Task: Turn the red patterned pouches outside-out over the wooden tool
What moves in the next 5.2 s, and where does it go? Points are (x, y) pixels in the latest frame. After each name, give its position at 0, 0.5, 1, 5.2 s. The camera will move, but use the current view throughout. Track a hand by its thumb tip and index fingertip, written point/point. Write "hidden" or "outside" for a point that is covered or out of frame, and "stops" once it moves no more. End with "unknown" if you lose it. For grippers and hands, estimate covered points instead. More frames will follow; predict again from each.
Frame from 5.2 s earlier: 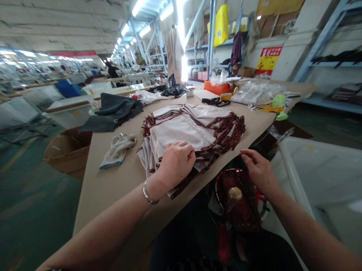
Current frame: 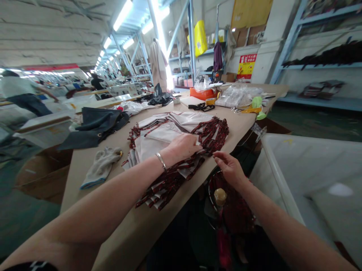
red patterned pouch with white lining: (167, 133) (166, 132) (174, 134) (213, 193)
left hand: (201, 147)/(195, 148) (191, 141)/(191, 147) (156, 135)/(163, 137) (201, 187)/(199, 182)
right hand: (215, 157)/(212, 155) (197, 140)/(191, 135) (174, 138)/(170, 140) unknown

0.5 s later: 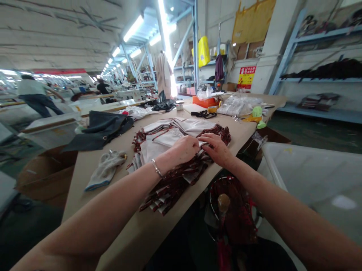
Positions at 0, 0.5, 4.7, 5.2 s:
red patterned pouch with white lining: (173, 138) (181, 140) (216, 199) (229, 198)
left hand: (197, 147)/(196, 153) (167, 140)/(173, 143) (206, 192)/(204, 187) (202, 192)/(208, 195)
right hand: (202, 147)/(197, 142) (184, 143)/(180, 145) unknown

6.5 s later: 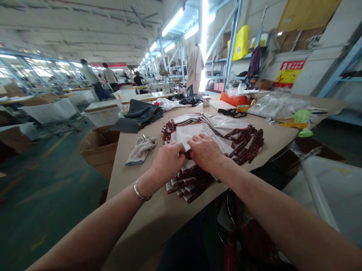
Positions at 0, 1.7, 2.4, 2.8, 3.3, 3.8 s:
red patterned pouch with white lining: (191, 137) (242, 209) (251, 205) hidden hidden hidden
right hand: (193, 149)/(191, 148) (247, 204)/(241, 211) (254, 214)/(247, 204) unknown

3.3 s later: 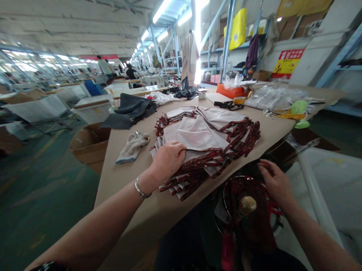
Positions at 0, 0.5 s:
right hand: (260, 170)/(259, 164) (216, 140)/(211, 136)

